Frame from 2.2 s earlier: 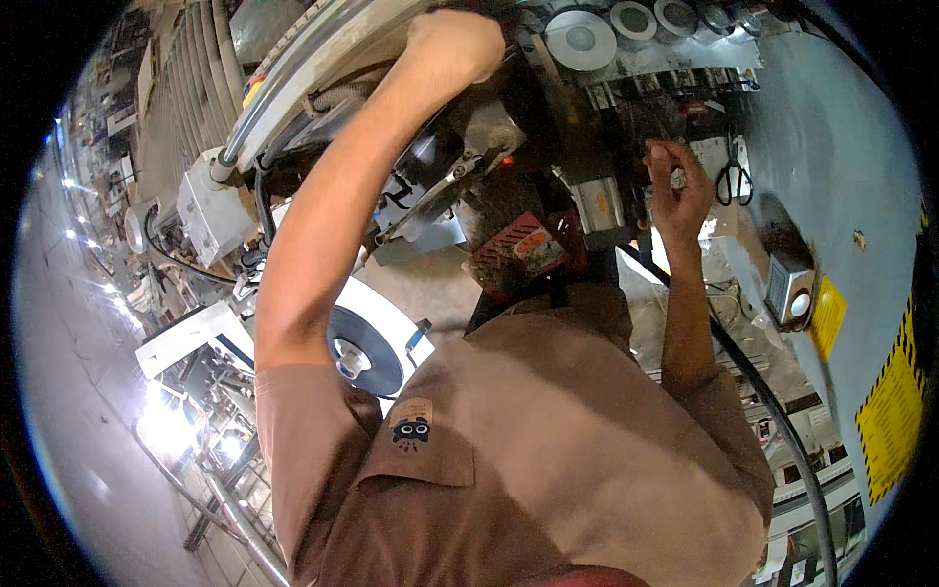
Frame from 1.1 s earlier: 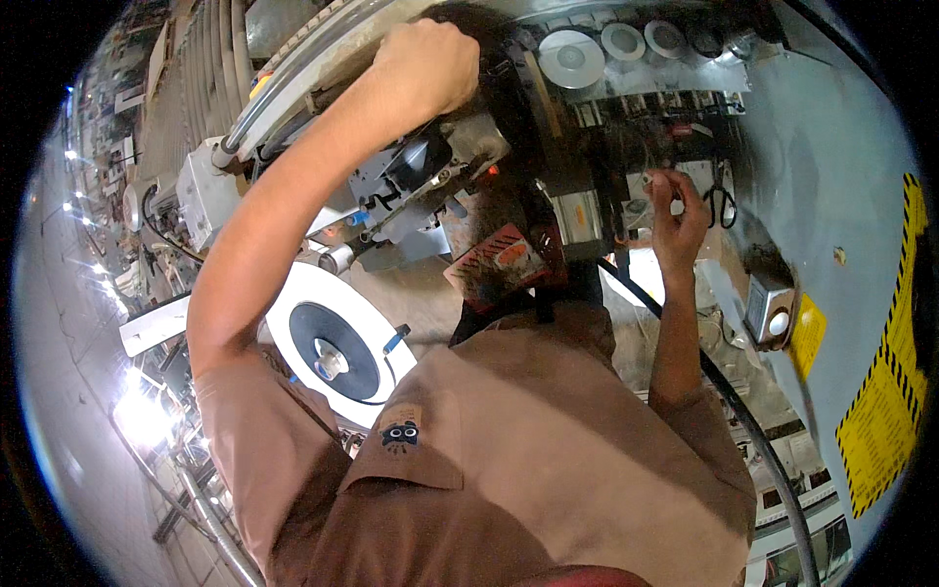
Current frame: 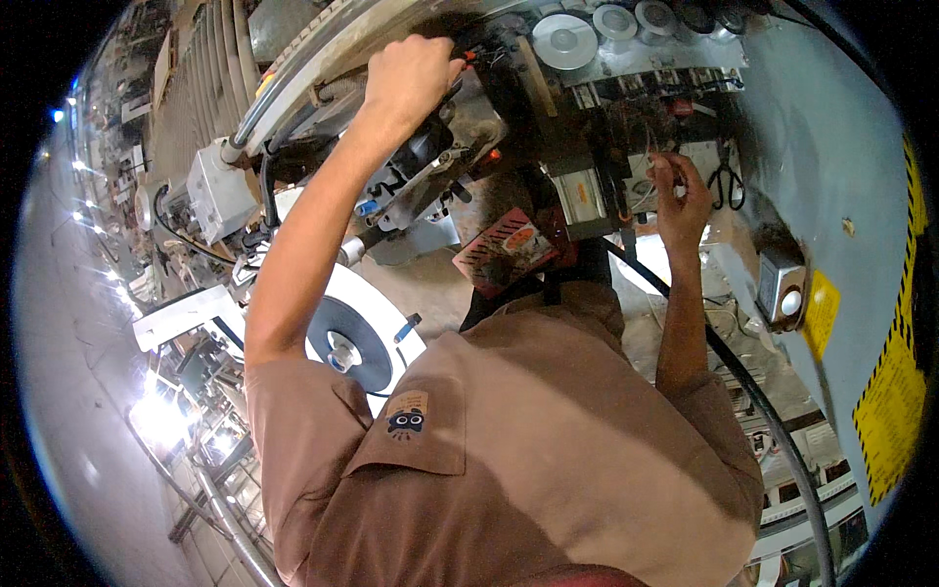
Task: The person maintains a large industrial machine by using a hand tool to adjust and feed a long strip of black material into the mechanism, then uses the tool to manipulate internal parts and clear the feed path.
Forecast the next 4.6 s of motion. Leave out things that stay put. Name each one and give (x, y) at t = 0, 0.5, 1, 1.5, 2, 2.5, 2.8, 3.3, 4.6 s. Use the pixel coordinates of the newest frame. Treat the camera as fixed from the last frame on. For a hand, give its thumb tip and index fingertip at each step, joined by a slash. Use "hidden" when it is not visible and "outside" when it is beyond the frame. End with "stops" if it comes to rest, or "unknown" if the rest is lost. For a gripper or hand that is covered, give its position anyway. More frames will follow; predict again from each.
orange and black utility knife: (469, 57) (472, 58) (475, 58) (478, 59) (458, 46) (417, 83) (400, 106) (460, 87) (438, 102)
left hand: (462, 66)/(440, 52) (488, 30)/(478, 34) (467, 47)/(453, 47) (475, 58)/(448, 61) (447, 52)/(422, 52) (406, 93)/(379, 86) (393, 126)/(375, 118) (453, 111)/(439, 108) (431, 126)/(415, 121)
right hand: (657, 163)/(655, 157) (653, 164)/(651, 157) (668, 169)/(665, 163) (686, 182)/(682, 177) (697, 179)/(691, 175) (682, 158)/(675, 155) (678, 171)/(675, 170) (652, 157)/(647, 160) (501, 71)/(503, 52)

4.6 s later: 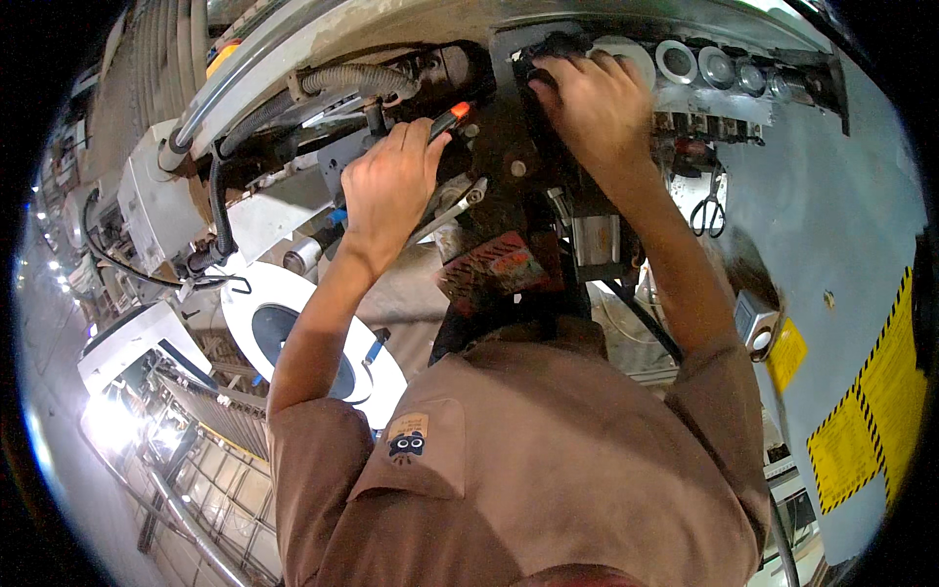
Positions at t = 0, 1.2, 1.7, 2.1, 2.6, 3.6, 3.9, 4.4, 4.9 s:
orange and black utility knife: (458, 112) (378, 202) (421, 241) (442, 269) (422, 313) (312, 244) (318, 244) (310, 255) (319, 253)
crumpled black strip scrap: (552, 53) (711, 194) (698, 221) (691, 303) hidden hidden hidden hidden hidden
left hand: (446, 142)/(425, 133) (369, 235)/(355, 229) (412, 276)/(396, 260) (424, 303)/(404, 282) (406, 335)/(397, 321) (324, 264)/(330, 259) (329, 253)/(324, 247) (320, 267)/(303, 266) (330, 267)/(317, 265)
right hand: (542, 88)/(550, 64) (712, 199)/(714, 177) (715, 233)/(696, 206) (707, 311)/(685, 302) (660, 359)/(666, 347) (591, 339)/(588, 329) (588, 336)/(585, 328) (590, 329)/(588, 324) (596, 320)/(593, 318)

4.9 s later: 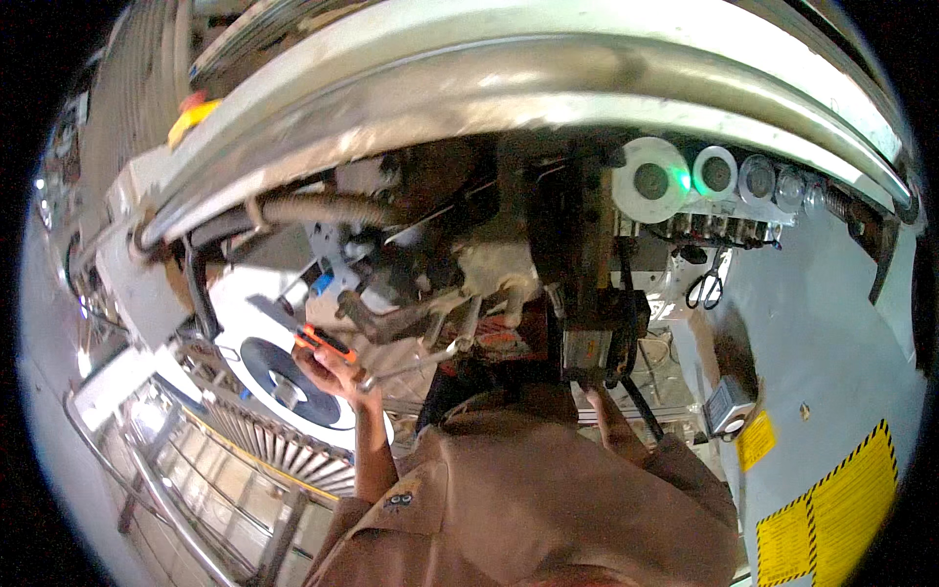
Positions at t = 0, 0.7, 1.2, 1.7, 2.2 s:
orange and black utility knife: (307, 336) (323, 376) (351, 398) (389, 413) (371, 398)
left hand: (319, 356)/(306, 344) (328, 397)/(332, 385) (360, 411)/(354, 399) (396, 427)/(385, 414) (379, 410)/(369, 405)
right hand: (582, 368)/(579, 364) (585, 367)/(581, 361) (562, 388)/(560, 378) (565, 417)/(565, 412) (563, 422)/(566, 414)

